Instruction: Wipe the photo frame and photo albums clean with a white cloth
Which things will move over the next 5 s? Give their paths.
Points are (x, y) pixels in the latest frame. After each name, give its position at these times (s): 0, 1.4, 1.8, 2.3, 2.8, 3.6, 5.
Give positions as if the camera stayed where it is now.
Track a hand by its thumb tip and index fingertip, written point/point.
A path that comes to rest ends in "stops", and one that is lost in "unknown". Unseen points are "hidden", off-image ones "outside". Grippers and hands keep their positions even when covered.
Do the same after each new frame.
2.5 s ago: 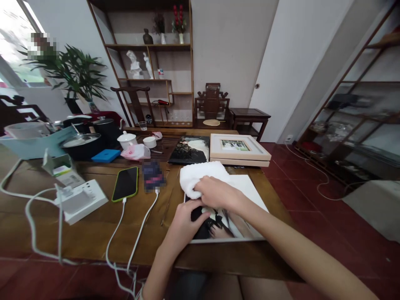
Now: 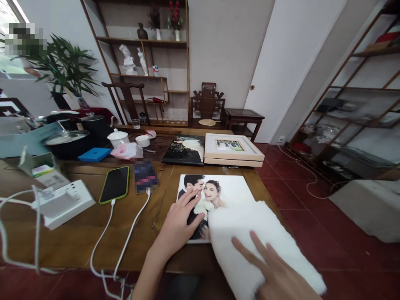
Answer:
folded white cloth: (259, 250) (234, 197) (237, 211) (234, 210) (238, 184) (250, 206) (246, 218)
left hand: (202, 214)/(204, 196) (195, 206)/(200, 192) stops
right hand: (264, 288)/(247, 294) (233, 227)/(220, 221) (240, 245)/(225, 240) (230, 238)/(219, 234) (241, 204)/(230, 205) (261, 235)/(243, 235) (245, 253)/(233, 251)

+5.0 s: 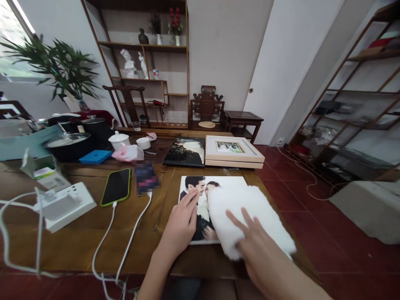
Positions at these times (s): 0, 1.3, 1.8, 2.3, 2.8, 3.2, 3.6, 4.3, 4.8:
folded white cloth: (248, 219) (246, 202) (255, 211) (252, 193) (200, 179) (238, 184) (224, 188) (252, 197) (256, 208)
left hand: (196, 207)/(202, 194) (196, 208)/(202, 194) (196, 208)/(202, 194) (196, 208)/(203, 194) (197, 208)/(204, 200) (197, 208)/(203, 194) (191, 204)/(195, 186) (204, 216)/(205, 201) (203, 215)/(203, 200)
right hand: (248, 255)/(235, 254) (256, 228)/(238, 228) (262, 245)/(246, 245) (260, 215)/(245, 213) (204, 195)/(197, 200) (245, 204)/(234, 205) (223, 209)/(211, 205) (257, 221)/(244, 221) (257, 235)/(245, 233)

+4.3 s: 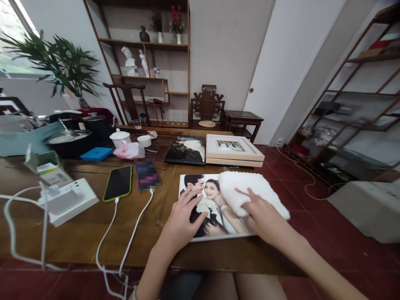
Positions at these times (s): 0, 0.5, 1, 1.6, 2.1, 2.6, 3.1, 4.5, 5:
folded white cloth: (251, 194) (256, 204) (239, 185) (261, 246) (228, 174) (252, 222) (209, 205) (308, 191) (321, 174)
white wedding photo frame with yellow stand: (220, 206) (220, 206) (220, 206) (220, 206) (220, 206) (218, 205) (221, 209) (240, 190) (202, 204)
left hand: (205, 212)/(206, 198) (204, 211)/(204, 196) (204, 210)/(202, 191) (204, 210)/(202, 193) (203, 210)/(202, 193) (188, 195)/(188, 184) (173, 187)/(171, 180) (205, 204)/(196, 195) (165, 193)/(166, 186)
right hand: (257, 217)/(244, 217) (256, 230)/(244, 229) (245, 211)/(234, 211) (266, 284)/(254, 290) (227, 191)/(219, 190) (267, 259)/(242, 252) (214, 237)/(201, 232) (281, 170)/(281, 161) (312, 191)/(312, 182)

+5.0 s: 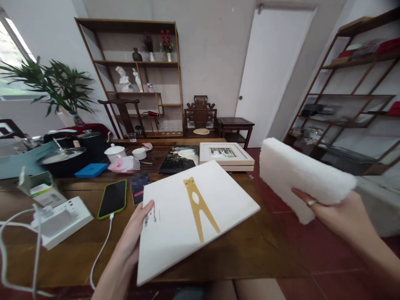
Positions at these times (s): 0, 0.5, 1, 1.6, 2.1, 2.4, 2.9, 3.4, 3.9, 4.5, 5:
folded white cloth: (301, 175) (249, 206) (244, 206) (245, 206) (242, 208) (252, 229) (239, 203) (237, 199) (255, 232) (230, 189) (242, 223)
white wedding photo frame with yellow stand: (195, 212) (210, 225) (210, 219) stops
left hand: (159, 205)/(160, 198) (180, 203)/(177, 203) (187, 211)/(179, 201) (184, 218)/(181, 204) (182, 219)/(184, 204) (181, 218)/(184, 204) (179, 218)/(183, 204) stops
right hand: (295, 192)/(295, 182) (249, 221)/(249, 232) (245, 224)/(238, 232) (243, 220)/(236, 227) (249, 230)/(231, 232) (260, 257)/(239, 255) (246, 223)/(227, 223) (245, 216)/(228, 216) (263, 266)/(242, 262) (234, 204)/(218, 203) (245, 252)/(223, 245)

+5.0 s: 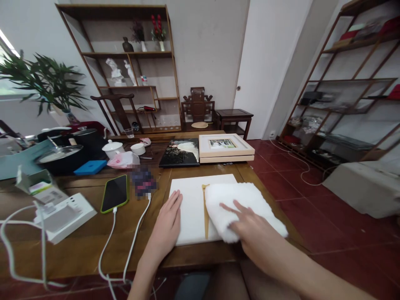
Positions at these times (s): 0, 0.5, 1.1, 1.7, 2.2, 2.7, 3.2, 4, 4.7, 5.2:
folded white cloth: (244, 210) (231, 212) (216, 183) (221, 200) (221, 231) (206, 194) (218, 188) (239, 188) (233, 178) (261, 221)
left hand: (179, 208)/(184, 195) (179, 208)/(184, 194) (179, 209)/(185, 195) (179, 208)/(184, 195) (178, 207)/(183, 195) (175, 203)/(175, 188) (183, 207)/(186, 199) stops
right hand: (248, 237)/(226, 231) (220, 235)/(214, 239) (212, 197)/(202, 198) (219, 225)/(206, 222) (204, 254)/(201, 260) (192, 213)/(188, 214) (216, 202)/(207, 205) (251, 207)/(234, 208) (240, 191)/(226, 193) (271, 246)/(248, 246)

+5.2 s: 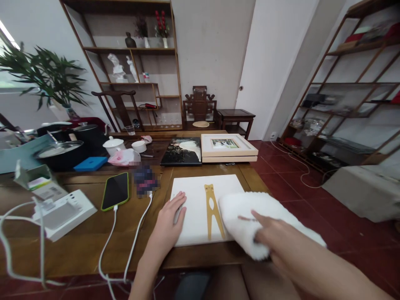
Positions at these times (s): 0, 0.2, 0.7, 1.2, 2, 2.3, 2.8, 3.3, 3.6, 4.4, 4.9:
folded white cloth: (266, 223) (240, 183) (261, 236) (227, 182) (220, 180) (228, 224) (221, 187) (233, 249) (219, 193) (219, 203) (209, 223)
left hand: (186, 207)/(189, 198) (185, 207)/(189, 198) (185, 208)/(189, 199) (185, 207)/(188, 198) (186, 207)/(189, 198) (185, 208)/(189, 198) (185, 207)/(189, 198) (184, 207)/(190, 199) (183, 208)/(189, 198) (184, 207)/(190, 198) (173, 203)/(178, 187)
right hand: (276, 249)/(252, 248) (245, 197)/(230, 198) (259, 270)/(243, 269) (227, 195)/(214, 196) (219, 196)/(207, 193) (213, 248)/(209, 248) (221, 203)/(206, 200) (212, 274)/(207, 269) (217, 214)/(203, 211) (209, 227)/(201, 222) (184, 251)/(184, 250)

